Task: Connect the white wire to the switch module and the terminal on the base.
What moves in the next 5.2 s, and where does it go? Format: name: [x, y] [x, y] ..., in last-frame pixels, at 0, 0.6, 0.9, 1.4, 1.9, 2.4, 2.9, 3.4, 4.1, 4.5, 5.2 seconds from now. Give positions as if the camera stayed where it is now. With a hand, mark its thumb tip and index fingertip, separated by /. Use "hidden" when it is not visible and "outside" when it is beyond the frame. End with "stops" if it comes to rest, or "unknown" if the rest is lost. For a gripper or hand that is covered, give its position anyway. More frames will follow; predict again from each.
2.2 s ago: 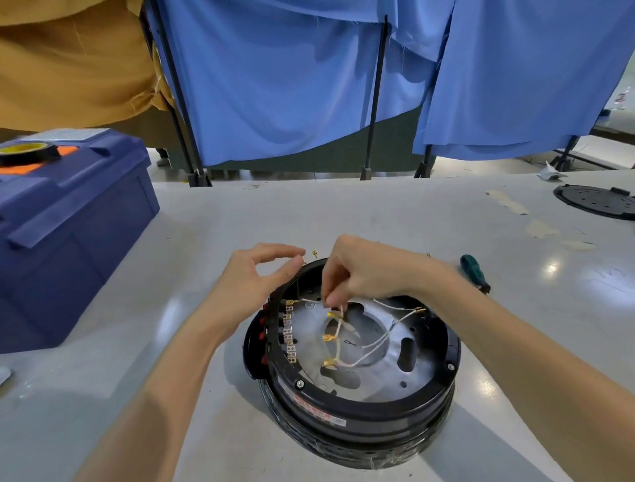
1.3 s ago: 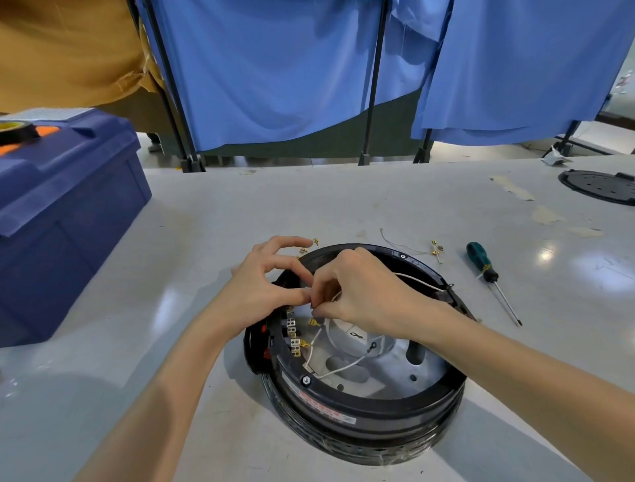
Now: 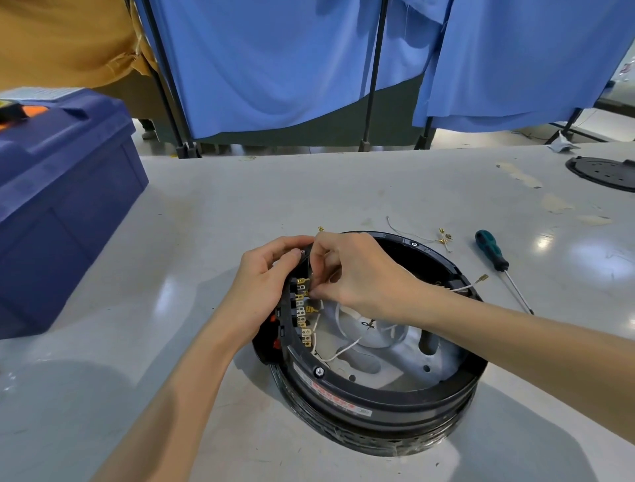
long branched white wire harness: [342, 348] [345, 346] [346, 344] [341, 348] [352, 261] [347, 243] [349, 248] [350, 249] [348, 246] [353, 250] [353, 248]
right hand: [312, 292]/[316, 275] [322, 289]/[309, 271] [321, 288]/[305, 267] [334, 290]/[344, 315] [314, 296]/[322, 302] [312, 297]/[314, 297] [315, 314]/[332, 316] [314, 318]/[324, 321] [313, 316]/[325, 308] [313, 332]/[338, 338] [312, 337]/[318, 351]

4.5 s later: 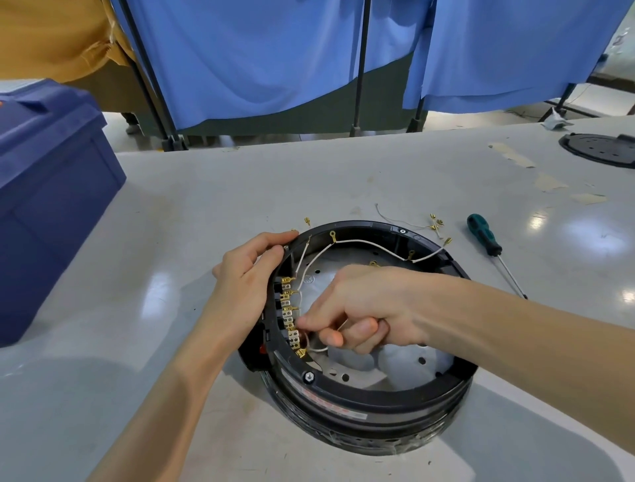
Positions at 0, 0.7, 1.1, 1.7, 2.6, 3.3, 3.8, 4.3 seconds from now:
left hand: [277, 248]/[301, 234] [276, 249]/[301, 236] [278, 248]/[301, 235] [277, 249]/[300, 235] [280, 246]/[303, 234] [280, 247]/[301, 234] [288, 250]/[304, 238] [291, 250]/[306, 233]
right hand: [297, 331]/[321, 337] [296, 337]/[303, 351] [302, 332]/[314, 340] [299, 329]/[316, 342] [300, 338]/[322, 343] [306, 354]/[314, 353] [313, 346]/[320, 349] [313, 342]/[314, 330]

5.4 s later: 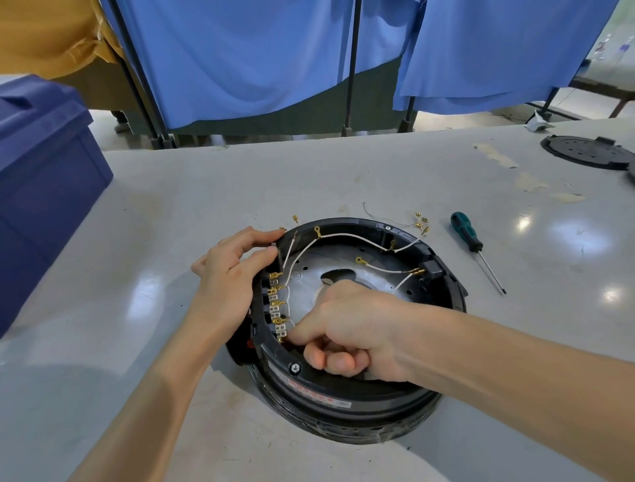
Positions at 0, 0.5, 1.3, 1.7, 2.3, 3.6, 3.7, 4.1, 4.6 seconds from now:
round black appliance base: [347, 330] [355, 324] [357, 317] [357, 311] [358, 311] [354, 325] stops
long branched white wire harness: [321, 238] [380, 260] [341, 237] [385, 279] [378, 277] [313, 243] stops
left hand: [276, 245]/[294, 230] [381, 266]/[383, 263] [369, 304]/[341, 307] [424, 240]/[417, 233] [423, 269]/[434, 269] [411, 273]/[399, 291] [406, 277]/[398, 294] [414, 271]/[404, 284] [407, 276]/[402, 284]
right hand: [291, 338]/[308, 345] [414, 200]/[411, 220] [405, 214]/[414, 233] [407, 217]/[405, 212] [404, 222]/[403, 226] [398, 237]/[395, 232] stops

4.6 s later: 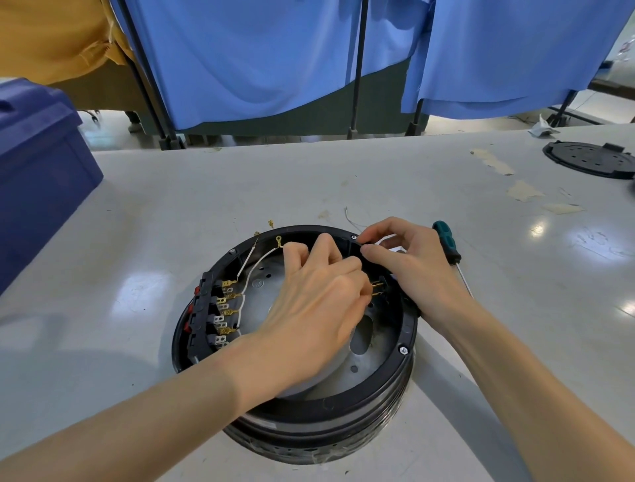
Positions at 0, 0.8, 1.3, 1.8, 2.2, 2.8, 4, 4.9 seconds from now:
round black appliance base: [299, 343] [298, 342] [298, 342] [298, 342] [298, 342] [302, 326] [307, 322] [301, 326]
long branched white wire harness: [276, 249] [279, 250] [280, 251] [279, 250] [279, 252] [290, 253] stops
short white wire with twin brass connectors: hidden hidden hidden hidden hidden [400, 230] [390, 229] [321, 222]
left hand: [364, 290]/[360, 297] [348, 311]/[350, 314] [330, 327]/[349, 323] [338, 324]/[342, 320] [353, 312]/[350, 323] [279, 233]/[279, 210] [265, 221]/[282, 213] [307, 205]/[305, 210]
right hand: [362, 246]/[357, 242] [363, 249]/[356, 243] [365, 251]/[355, 244] [364, 250]/[356, 246] [363, 251]/[357, 245] [415, 219]/[410, 218] [394, 223]/[390, 224] [311, 207]/[302, 197]

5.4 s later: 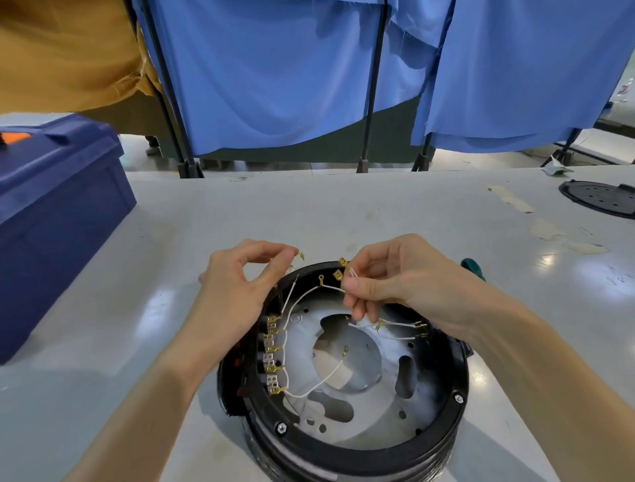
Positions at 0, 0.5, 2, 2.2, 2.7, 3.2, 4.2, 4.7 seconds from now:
round black appliance base: [345, 371] [350, 376] [351, 380] stops
short white wire with twin brass connectors: [352, 275] [315, 332] [311, 336] [312, 335] [297, 327] [303, 326] [277, 335] [274, 333]
left hand: [298, 248]/[302, 253] [271, 280]/[290, 272] stops
right hand: [343, 288]/[347, 293] [294, 347]/[295, 343] [284, 327]/[289, 333] [287, 327]/[286, 332] [290, 330]/[295, 317] [271, 345]/[280, 341] [289, 340]/[286, 341] [279, 341]/[281, 337]

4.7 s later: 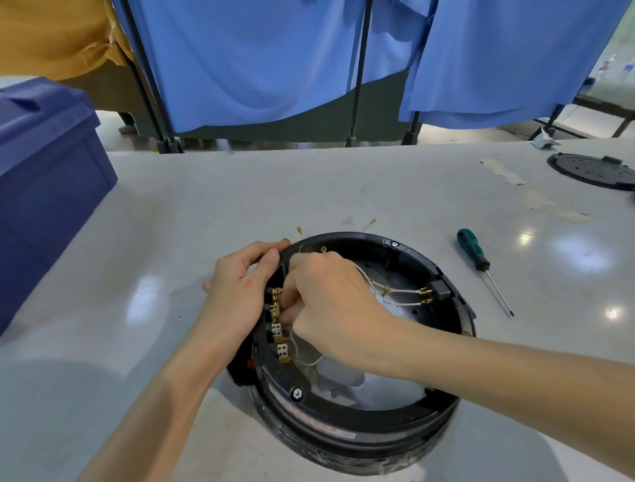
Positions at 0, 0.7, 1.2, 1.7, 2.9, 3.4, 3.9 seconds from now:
round black appliance base: [353, 348] [352, 334] [352, 331] [353, 339] stops
short white wire with twin brass connectors: [279, 302] [307, 296] stops
thin white wire with brass end: [368, 225] [368, 225] [356, 223] [345, 183] [339, 206] [333, 221] [328, 242]
left hand: [277, 248]/[294, 241] [312, 245]/[304, 238] [310, 245]/[305, 240] [306, 205]/[293, 168] [298, 203]/[306, 212] [293, 214]/[306, 241] [302, 216]/[313, 267]
right hand: [285, 309]/[287, 305] [368, 235]/[356, 235] [368, 221]/[374, 223] [364, 186]/[369, 189] [350, 221]/[349, 228] [342, 235]/[336, 231] [310, 243]/[306, 248]

